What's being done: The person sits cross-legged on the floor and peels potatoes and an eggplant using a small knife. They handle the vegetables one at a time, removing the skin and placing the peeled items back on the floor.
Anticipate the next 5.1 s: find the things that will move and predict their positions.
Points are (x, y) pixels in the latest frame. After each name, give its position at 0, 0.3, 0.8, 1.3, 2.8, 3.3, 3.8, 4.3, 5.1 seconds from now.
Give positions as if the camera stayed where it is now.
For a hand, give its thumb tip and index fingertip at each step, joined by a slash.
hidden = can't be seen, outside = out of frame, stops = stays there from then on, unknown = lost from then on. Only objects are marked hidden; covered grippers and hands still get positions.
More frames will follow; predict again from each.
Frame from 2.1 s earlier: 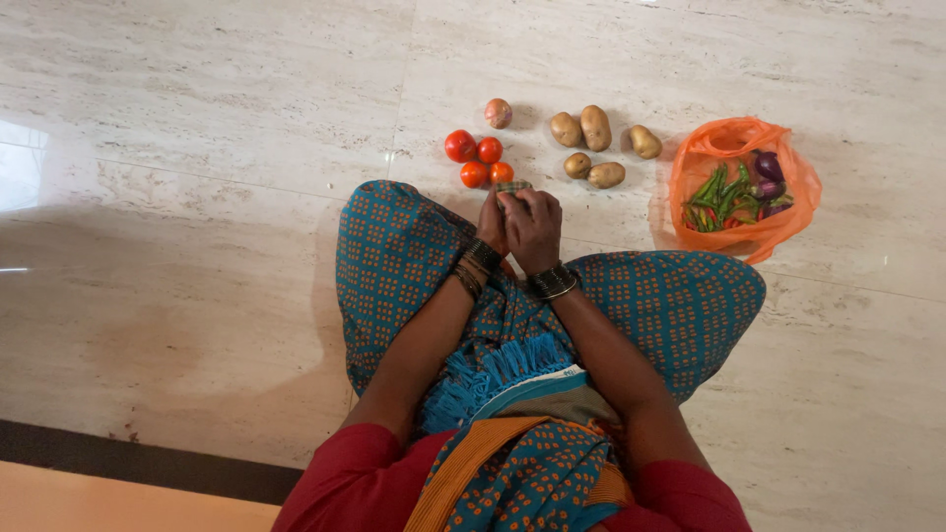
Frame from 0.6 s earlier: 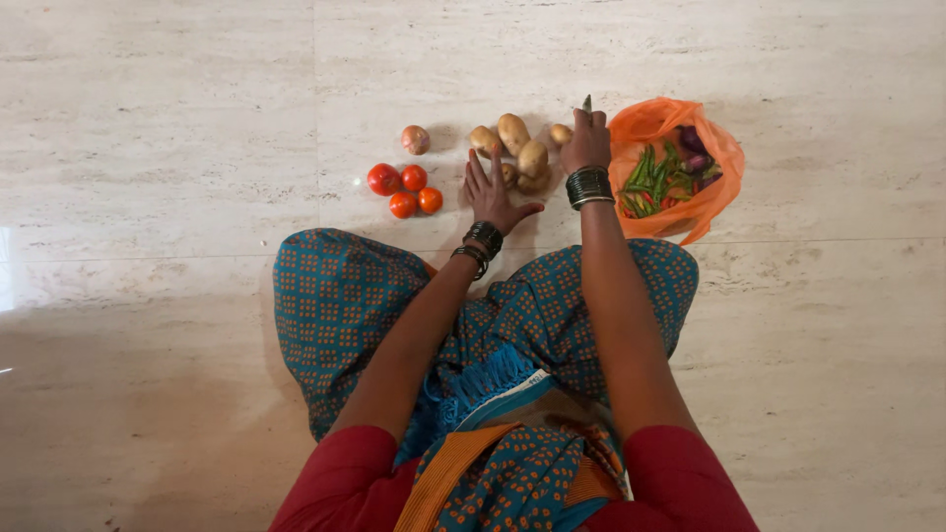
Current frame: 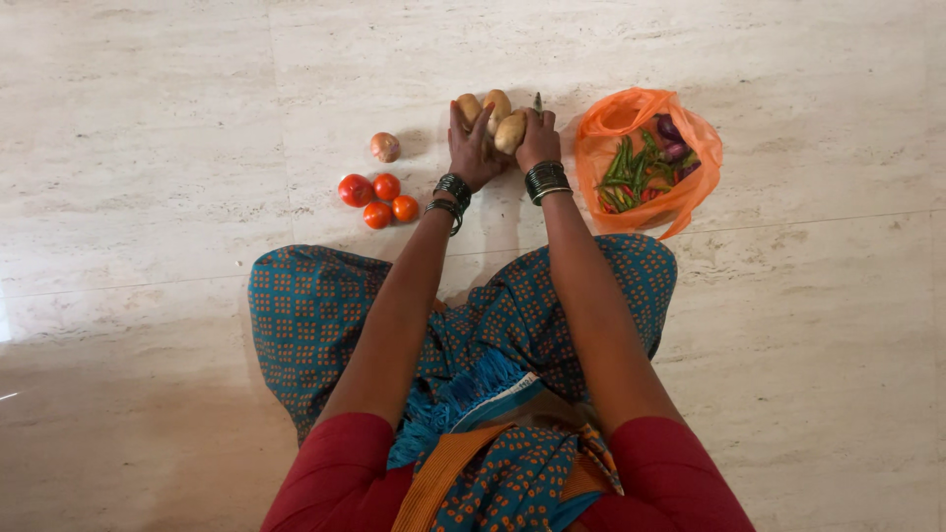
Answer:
small green scrubbing tool: (538, 102) (545, 97) (524, 103) (542, 122) hidden hidden (452, 229) (439, 233) (461, 221)
small purple eggplant: (667, 127) (667, 127) (667, 127) (667, 127) hidden (417, 262) (425, 257) (432, 253) (433, 241)
small round potato: (482, 157) (481, 147) stops
left hand: (512, 164)/(490, 102) (503, 164)/(474, 102) (470, 163)/(463, 134) (472, 186)/(459, 162) (476, 255)/(475, 248) (409, 225)/(434, 220) (433, 232)/(448, 232) (419, 228)/(434, 225) (421, 220)/(443, 222)
right hand: (528, 135)/(525, 109) (538, 134)/(532, 104) (510, 128)/(512, 113) (547, 124)/(543, 112) (593, 152)/(606, 151) (418, 279)/(412, 236) (442, 235)/(456, 207) (455, 239)/(437, 219) (466, 228)/(456, 209)

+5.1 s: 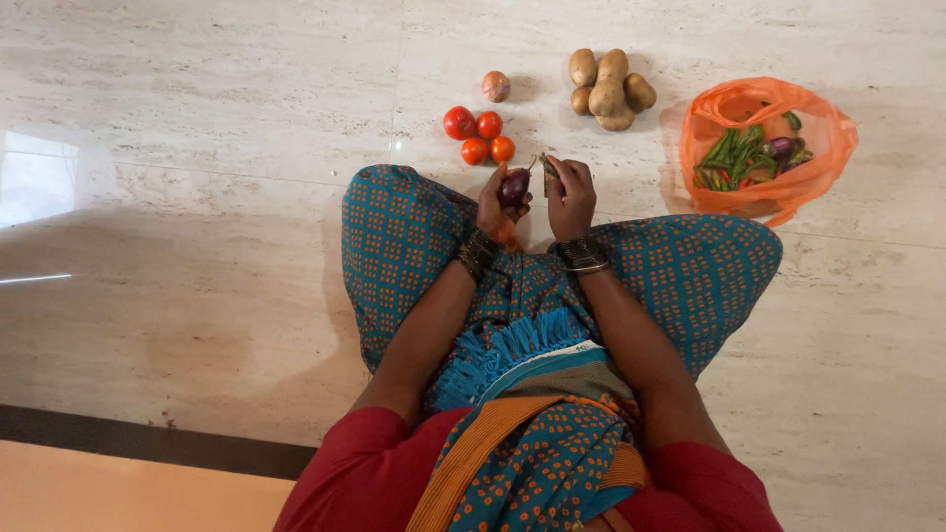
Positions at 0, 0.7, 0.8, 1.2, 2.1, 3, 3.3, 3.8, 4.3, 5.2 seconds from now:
small green scrubbing tool: (550, 171) (537, 162) (511, 169) (500, 173) (517, 166) (477, 208) (536, 160) (488, 196) (474, 204) (500, 179)
small purple eggplant: (513, 188) (511, 182) (505, 183) (493, 175) (501, 180) (500, 178) (505, 181) (505, 174) (501, 175) (497, 172)
left hand: (500, 166)/(520, 173) (500, 163)/(518, 164) (491, 164)/(509, 159) (477, 153)/(500, 150) (488, 157)/(505, 159) (490, 163)/(506, 162) (498, 163)/(513, 161) (493, 164)/(511, 155) (493, 161)/(509, 158) (486, 159)/(503, 153)
right hand: (552, 180)/(549, 158) (538, 172)/(534, 151) (526, 179)/(516, 156) (513, 185)/(502, 164) (521, 174)/(516, 152) (497, 211)/(481, 195) (538, 167)/(535, 149) (511, 201)/(493, 182) (494, 211)/(477, 191) (512, 188)/(504, 168)

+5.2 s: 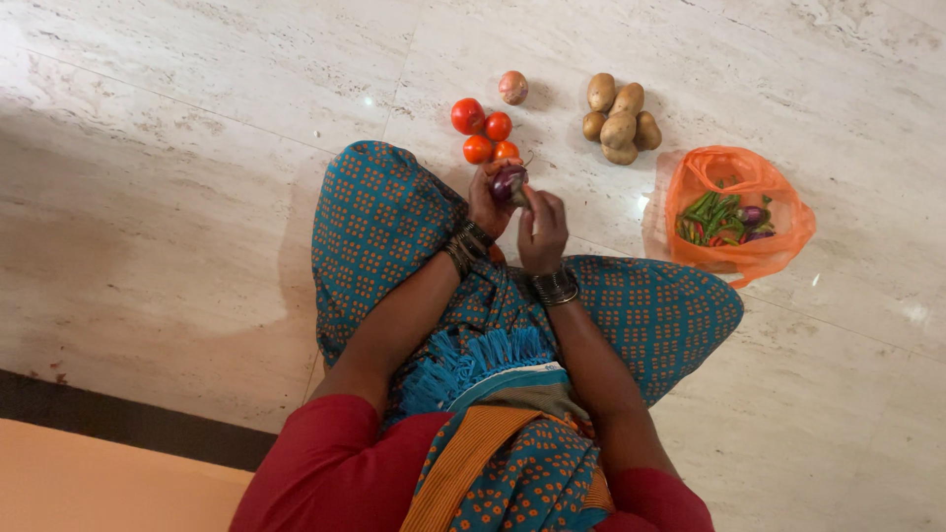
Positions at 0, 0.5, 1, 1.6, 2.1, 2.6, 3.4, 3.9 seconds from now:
small green scrubbing tool: (520, 195) (491, 203) (527, 179) (553, 181) (522, 195) (531, 182) (561, 192) (562, 192)
small purple eggplant: (507, 182) (509, 184) (508, 187) (514, 190) (511, 178) (509, 187) (542, 189) (554, 204)
left hand: (493, 163)/(512, 161) (497, 165)/(517, 164) (500, 169)/(515, 165) (506, 173)/(522, 169) (494, 165)/(507, 159) (504, 167)/(520, 161) (529, 184)/(531, 162) (557, 222)/(547, 201)
right hand: (528, 207)/(528, 186) (502, 222)/(493, 200) (536, 196)/(533, 171) (550, 190)/(552, 171) (533, 205)/(531, 186) (535, 196)/(534, 179) (568, 205)/(567, 191) (573, 205)/(561, 186)

